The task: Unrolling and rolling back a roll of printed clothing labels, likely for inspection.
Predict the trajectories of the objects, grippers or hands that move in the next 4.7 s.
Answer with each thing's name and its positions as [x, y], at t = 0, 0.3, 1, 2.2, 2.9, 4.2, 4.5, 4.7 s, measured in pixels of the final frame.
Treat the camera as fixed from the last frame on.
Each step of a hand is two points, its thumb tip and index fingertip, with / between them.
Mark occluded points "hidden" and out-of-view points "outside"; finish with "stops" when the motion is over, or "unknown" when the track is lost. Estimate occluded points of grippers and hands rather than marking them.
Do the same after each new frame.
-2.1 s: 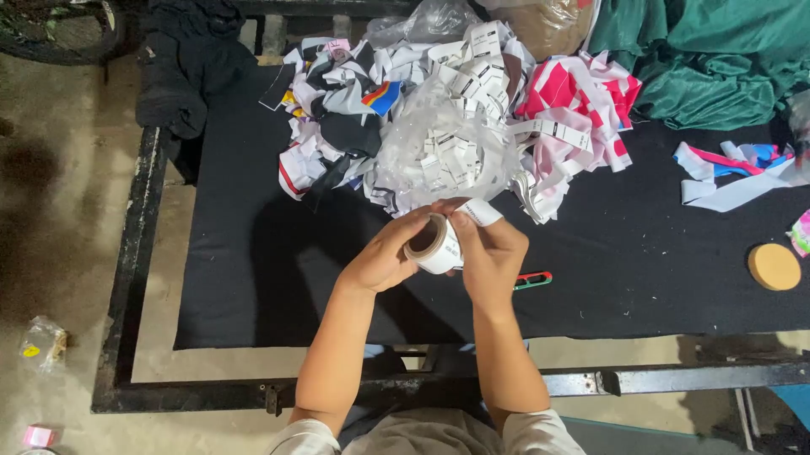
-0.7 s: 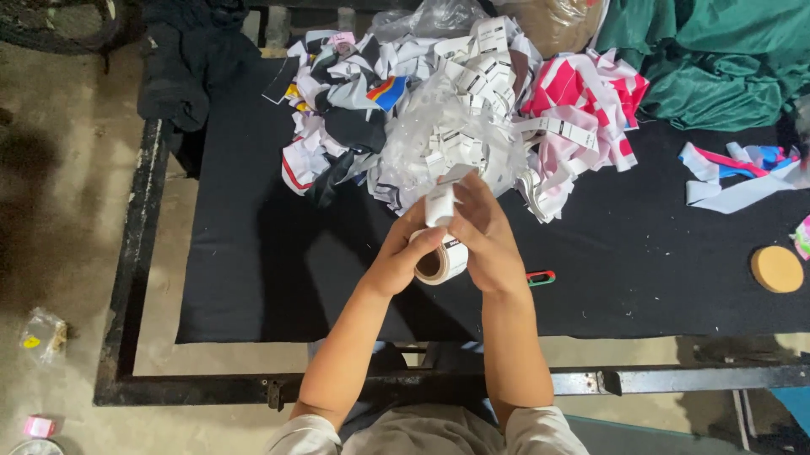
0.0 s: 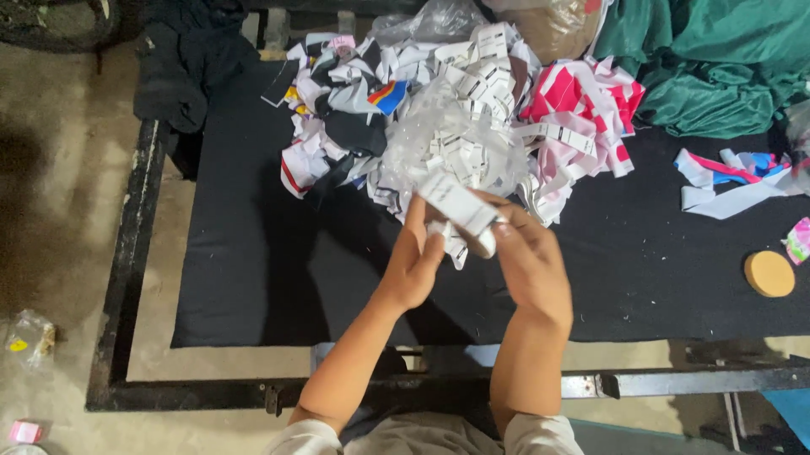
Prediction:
roll of white printed labels: [478, 231] [524, 250] [599, 309] [408, 268] [433, 282] [278, 232] [211, 283] [114, 320]
left hand: [450, 231]/[439, 174] [354, 173]/[347, 128] [341, 214]/[361, 206] [474, 292]/[500, 255] [446, 294]/[452, 256] [271, 225]/[250, 195] [140, 318]/[180, 243] [38, 366]/[89, 290]
right hand: [498, 229]/[482, 236] [560, 245]/[532, 249] [651, 321]/[590, 268] [449, 259]/[440, 263] [457, 260]/[437, 259] [518, 222]/[533, 210] [432, 268]/[438, 240] [429, 265]/[422, 253]

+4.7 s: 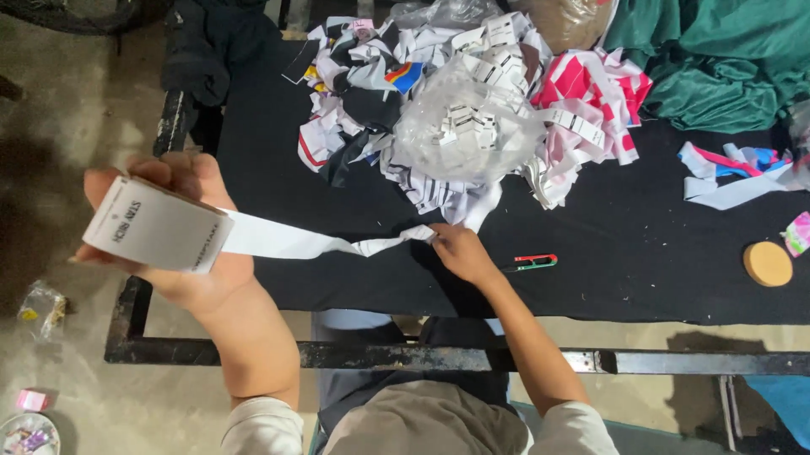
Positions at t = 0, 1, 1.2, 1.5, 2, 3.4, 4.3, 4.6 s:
roll of white printed labels: [158, 227] [441, 198] [453, 194] [467, 210] [206, 92] [174, 139] [348, 104] [455, 170]
left hand: [96, 254]/[138, 199] [451, 208]/[425, 171] [452, 212]/[434, 166] [447, 220]/[432, 174] [163, 114]/[126, 96] [141, 157]/[121, 147] [325, 109]/[314, 93] [438, 172]/[436, 160]
right hand: [433, 241]/[427, 230] [455, 219]/[472, 204] [466, 204]/[477, 193] [466, 206]/[466, 192] [422, 287]/[418, 275] [790, 329]/[798, 343] [519, 212]/[518, 176] [467, 210]/[476, 174]

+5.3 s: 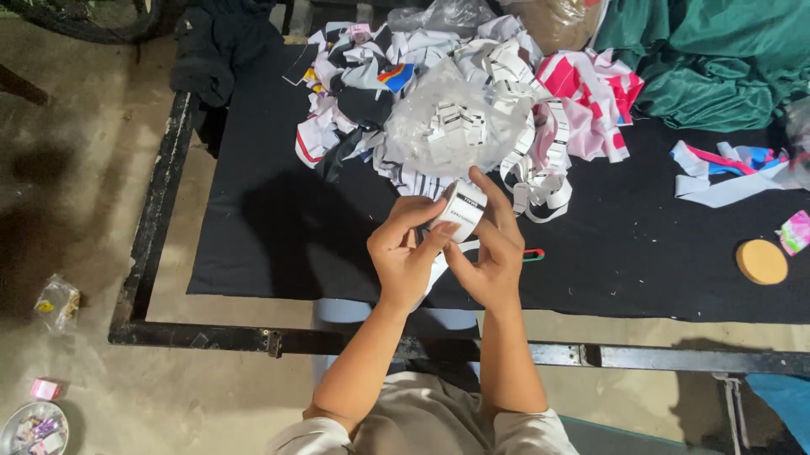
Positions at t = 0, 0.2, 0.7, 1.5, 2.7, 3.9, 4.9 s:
roll of white printed labels: [461, 210] [462, 230] [469, 232] [470, 210] [474, 196] [454, 166] [428, 164]
left hand: [457, 223]/[444, 201] [452, 241]/[447, 225] [453, 250]/[455, 235] [452, 217]/[442, 224] [451, 218]/[449, 193] [451, 186]/[444, 186] [424, 178]/[422, 186]
right hand: [442, 237]/[446, 222] [464, 265]/[446, 237] [466, 254]/[455, 250] [452, 228]/[462, 235] [458, 213]/[472, 224] [470, 175]/[461, 192] [442, 180]/[431, 181]

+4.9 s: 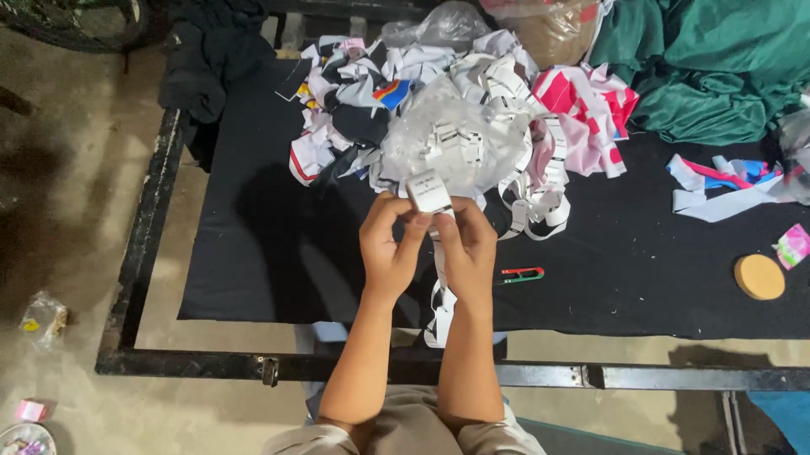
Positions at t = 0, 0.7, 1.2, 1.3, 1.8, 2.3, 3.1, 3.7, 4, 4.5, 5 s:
roll of white printed labels: [428, 193] [430, 199] [432, 197] [431, 199] [429, 201] [432, 203] [430, 202] [386, 187] [370, 187] [378, 200] [397, 199]
left hand: [425, 209]/[422, 216] [415, 212]/[426, 204] [424, 217]/[427, 190] [425, 218]/[428, 190] [427, 221]/[432, 202] [430, 225]/[434, 219] [417, 217]/[421, 238] [390, 200]/[388, 179] [370, 189]/[367, 171] [363, 192]/[375, 183] [369, 196]/[370, 186]
right hand: [443, 210]/[431, 210] [434, 218]/[426, 216] [436, 221]/[429, 215] [434, 221]/[427, 214] [431, 229]/[427, 201] [450, 228]/[424, 221] [433, 230]/[422, 214] [416, 226]/[415, 200] [405, 233]/[399, 230] [402, 229]/[396, 231] [418, 222]/[405, 219]

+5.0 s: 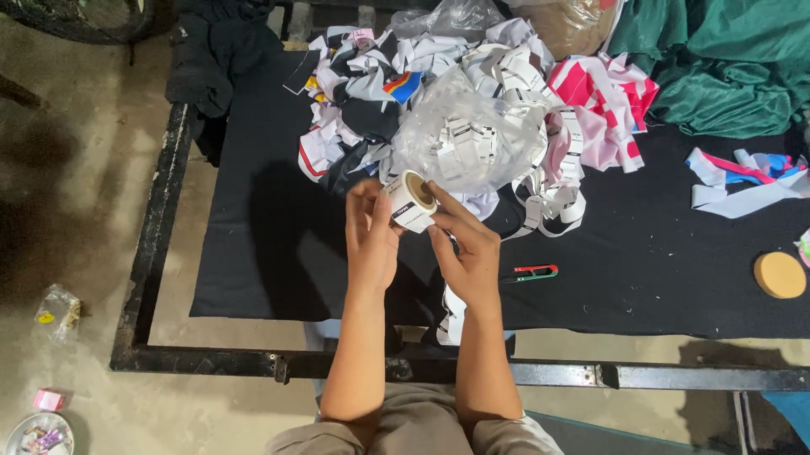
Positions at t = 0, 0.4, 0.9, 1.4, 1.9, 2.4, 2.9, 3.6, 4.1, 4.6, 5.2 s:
roll of white printed labels: [411, 198] [411, 197] [405, 200] [408, 198] [401, 193] [401, 204] [404, 201] [421, 197] [419, 196] [426, 190] [426, 198]
left hand: [382, 195]/[383, 184] [407, 203]/[401, 168] [399, 202]/[393, 161] [415, 202]/[398, 159] [399, 193]/[399, 170] [415, 198]/[403, 178] [418, 191]/[408, 177] [411, 173]/[421, 167] [419, 172]/[422, 168] [412, 163]/[428, 163] [441, 187]/[429, 167]
right hand: [433, 223]/[420, 219] [430, 231]/[419, 227] [426, 242]/[418, 241] [421, 246]/[409, 246] [423, 236]/[417, 240] [406, 236]/[415, 246] [417, 224]/[423, 235] [428, 218]/[429, 226] [427, 219]/[427, 227] [430, 210]/[434, 217] [427, 217]/[436, 220]

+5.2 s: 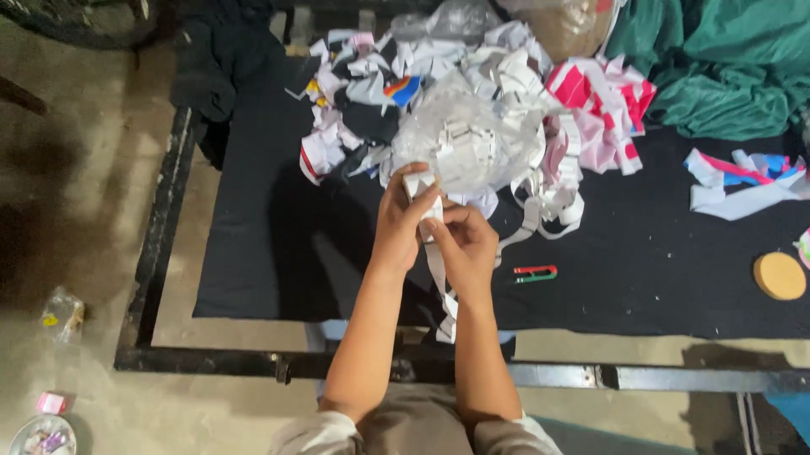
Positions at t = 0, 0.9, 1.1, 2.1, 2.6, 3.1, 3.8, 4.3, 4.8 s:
roll of white printed labels: [424, 196] [448, 199] [429, 202] [320, 161] [348, 191] [355, 193] [390, 222] [416, 242] [410, 247]
left hand: [438, 185]/[426, 165] [443, 197]/[434, 152] [461, 209]/[458, 190] [239, 137]/[308, 146] [283, 146]/[342, 174] [297, 150]/[341, 156] [344, 167]/[371, 203] [367, 182]/[399, 226] [374, 189]/[396, 230]
right hand: [425, 214]/[433, 218] [449, 217]/[455, 227] [435, 230]/[446, 238] [497, 214]/[507, 234] [558, 229]/[561, 246] [477, 217]/[477, 227] [455, 182]/[455, 191] [460, 157]/[457, 164] [455, 158]/[456, 167]

